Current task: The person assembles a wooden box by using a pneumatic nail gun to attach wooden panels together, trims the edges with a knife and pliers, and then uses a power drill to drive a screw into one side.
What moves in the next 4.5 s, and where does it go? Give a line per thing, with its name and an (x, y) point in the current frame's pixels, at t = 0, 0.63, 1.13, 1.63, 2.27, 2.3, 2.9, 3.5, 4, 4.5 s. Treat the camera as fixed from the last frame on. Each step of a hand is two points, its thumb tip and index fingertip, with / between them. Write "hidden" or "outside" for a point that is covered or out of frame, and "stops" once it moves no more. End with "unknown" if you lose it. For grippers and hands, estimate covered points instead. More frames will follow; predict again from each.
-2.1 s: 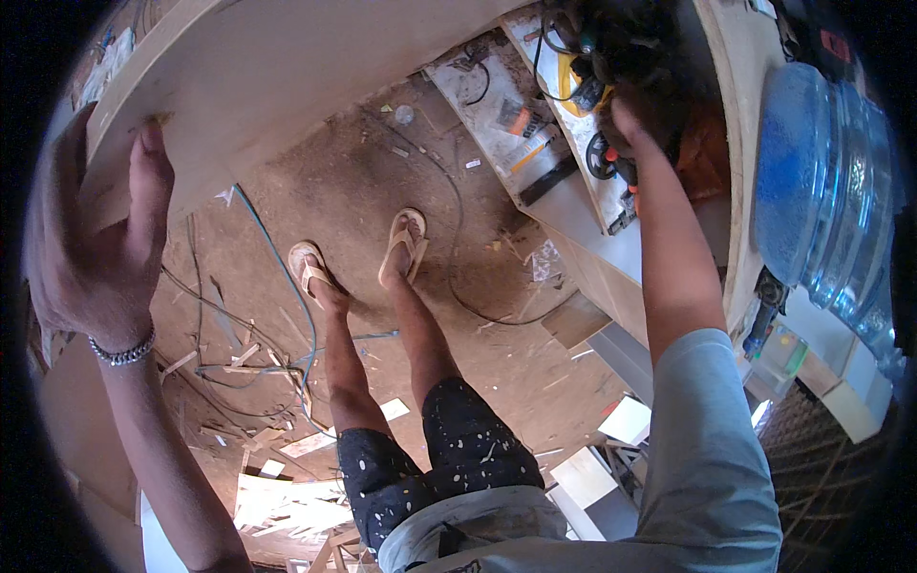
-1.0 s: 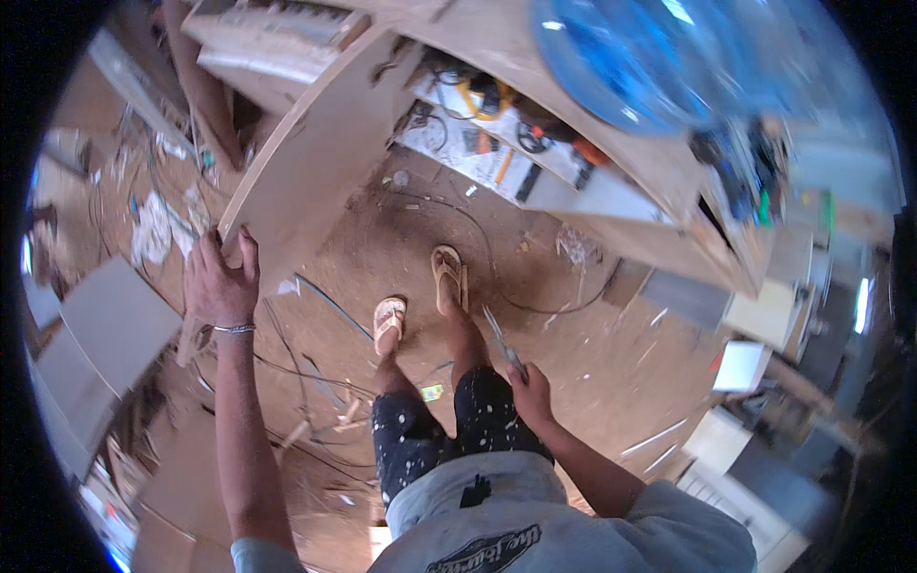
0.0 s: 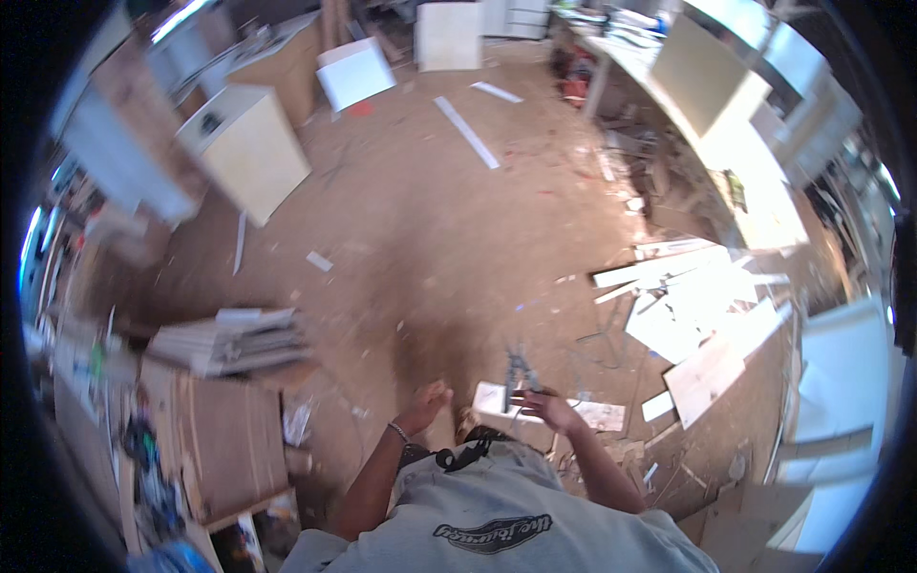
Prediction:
grey long-nose pliers: (517, 375) (609, 151) (687, 134) (728, 114) (734, 104) (734, 104) (736, 102) (728, 115) (721, 116) (749, 164)
left hand: (444, 396)/(435, 385) (618, 166)/(609, 172) (679, 143)/(674, 143) (695, 93)/(694, 95) (750, 64)/(751, 68) (750, 63)/(751, 67) (747, 60)/(749, 66) (747, 61)/(748, 66) (728, 38)/(732, 45) (734, 47)/(736, 51)
right hand: (524, 396)/(514, 393) (599, 179)/(607, 176) (674, 140)/(671, 141) (722, 113)/(718, 121) (729, 108)/(725, 113) (729, 108)/(725, 112) (730, 106)/(727, 111) (718, 114)/(718, 118) (717, 118)/(719, 123) (741, 165)/(747, 179)

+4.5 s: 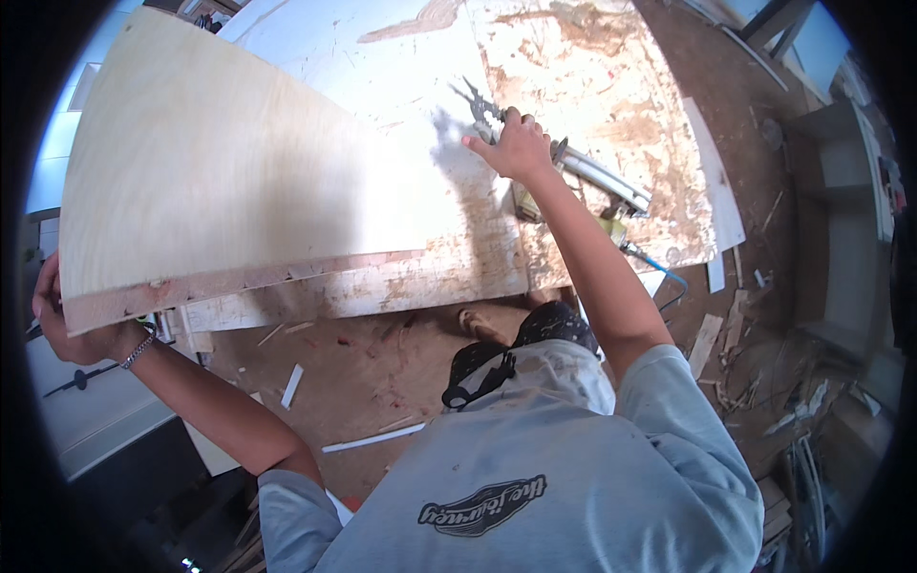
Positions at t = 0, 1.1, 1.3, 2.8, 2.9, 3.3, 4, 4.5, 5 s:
grey long-nose pliers: (484, 112) (494, 135) stops
green pneumatic nail gun: (587, 193) (578, 194) (573, 205) (526, 221) (481, 231) (430, 252) (426, 254) (438, 252) (495, 245)
left hand: (50, 299)/(57, 252) (486, 360)/(524, 319) (455, 376)/(482, 344) (324, 341)/(345, 327) (137, 356)/(151, 339) unknown
right hand: (482, 140)/(520, 125) (584, 253)/(577, 277) (592, 262)/(554, 254) (511, 280)/(492, 273) (461, 290)/(443, 282) (418, 293)/(397, 295) (415, 292)/(404, 303) (423, 289)/(404, 296) (487, 283)/(441, 286)

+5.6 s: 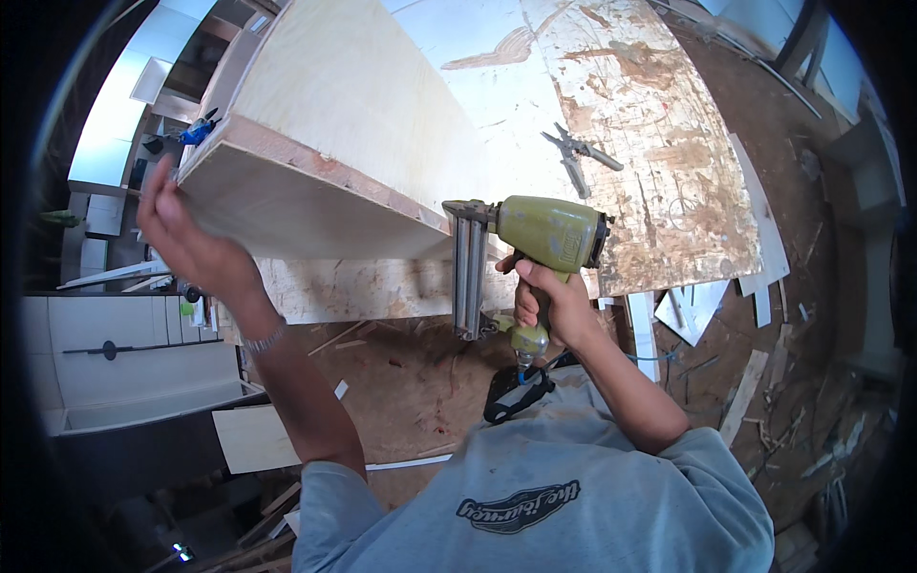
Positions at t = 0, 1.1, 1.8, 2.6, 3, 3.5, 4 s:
green pneumatic nail gun: (524, 251) (525, 245) (533, 240) (525, 243) (574, 227) (616, 205) (673, 168)
left hand: (164, 205)/(167, 169) (155, 178)/(200, 152) (157, 177)/(201, 154) (159, 177)/(200, 157) (160, 180)/(184, 157) (414, 223)/(324, 233) (433, 209)/(331, 223)
right hand: (519, 265)/(503, 271) (521, 260)/(504, 268) (533, 248)/(514, 262) (522, 254)/(502, 262) (572, 234)/(548, 234) (619, 217)/(596, 213) (687, 197)/(687, 157)

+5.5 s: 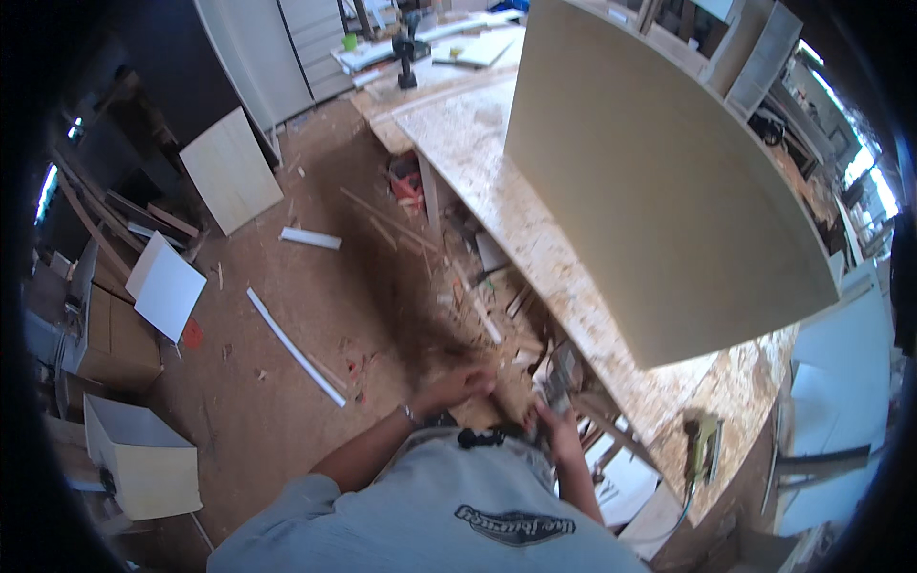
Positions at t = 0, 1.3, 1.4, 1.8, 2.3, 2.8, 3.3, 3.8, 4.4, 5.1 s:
grey long-nose pliers: (552, 393) (195, 568) outside hidden hidden hidden hidden hidden hidden hidden
left hand: (492, 386)/(491, 373) (210, 568)/(208, 561) outside outside unknown
right hand: (538, 402)/(539, 389) (212, 555)/(218, 557) outside outside unknown

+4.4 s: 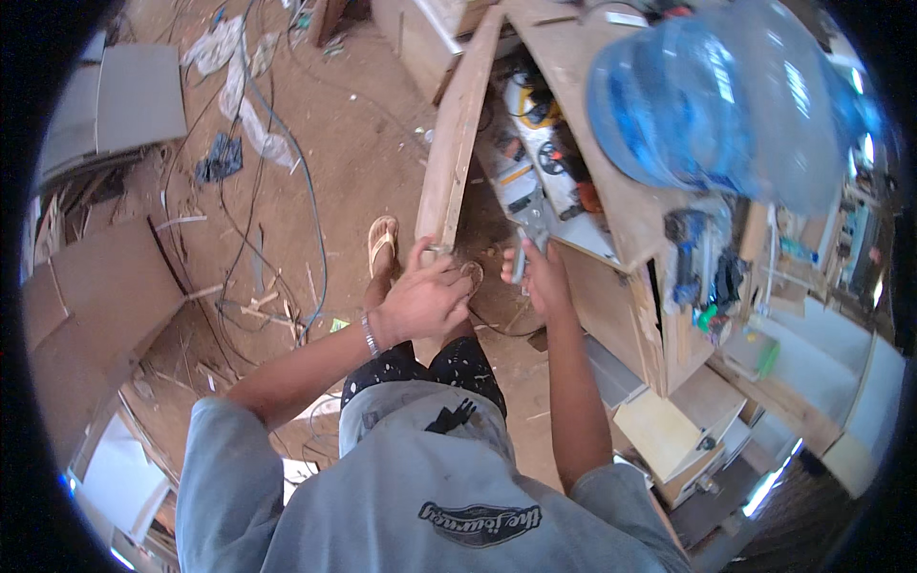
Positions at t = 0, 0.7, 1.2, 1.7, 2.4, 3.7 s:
wooden cabinet door: (456, 136) (416, 127) (484, 145) (596, 289) (596, 289) hidden
left hand: (459, 303)/(457, 296) (361, 262)/(347, 263) (521, 296)/(514, 295) (551, 283)/(546, 274) (654, 419)/(651, 413) (788, 262)/(784, 261)
right hand: (526, 242)/(521, 238) (541, 97)/(529, 103) (500, 411)/(498, 410) (456, 474)/(452, 471) (594, 447)/(592, 449) (772, 293)/(769, 293)

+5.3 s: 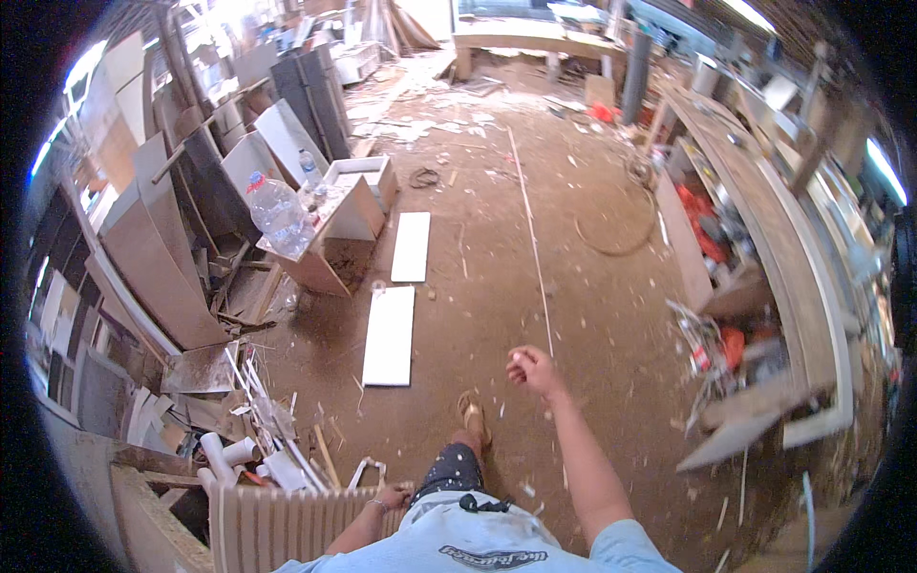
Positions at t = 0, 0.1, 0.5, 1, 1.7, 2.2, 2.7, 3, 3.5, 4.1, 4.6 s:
left hand: (410, 492)/(412, 494) (413, 476)/(411, 475) (438, 208)/(438, 213) (420, 193)/(419, 196) (431, 80)/(431, 84) (400, 102)/(401, 104) (387, 60)/(388, 62) (378, 71)/(377, 73) (368, 70)/(368, 71) (370, 60)/(370, 62) (376, 55)/(375, 56)
right hand: (516, 358)/(511, 362) (513, 308)/(508, 312) (553, 294)/(551, 302) (494, 91)/(491, 93) (471, 96)/(470, 101) (437, 56)/(438, 59) (426, 72)/(428, 76) (412, 65)/(414, 67) (397, 53)/(399, 55) (409, 56)/(411, 57) (392, 37)/(392, 38)

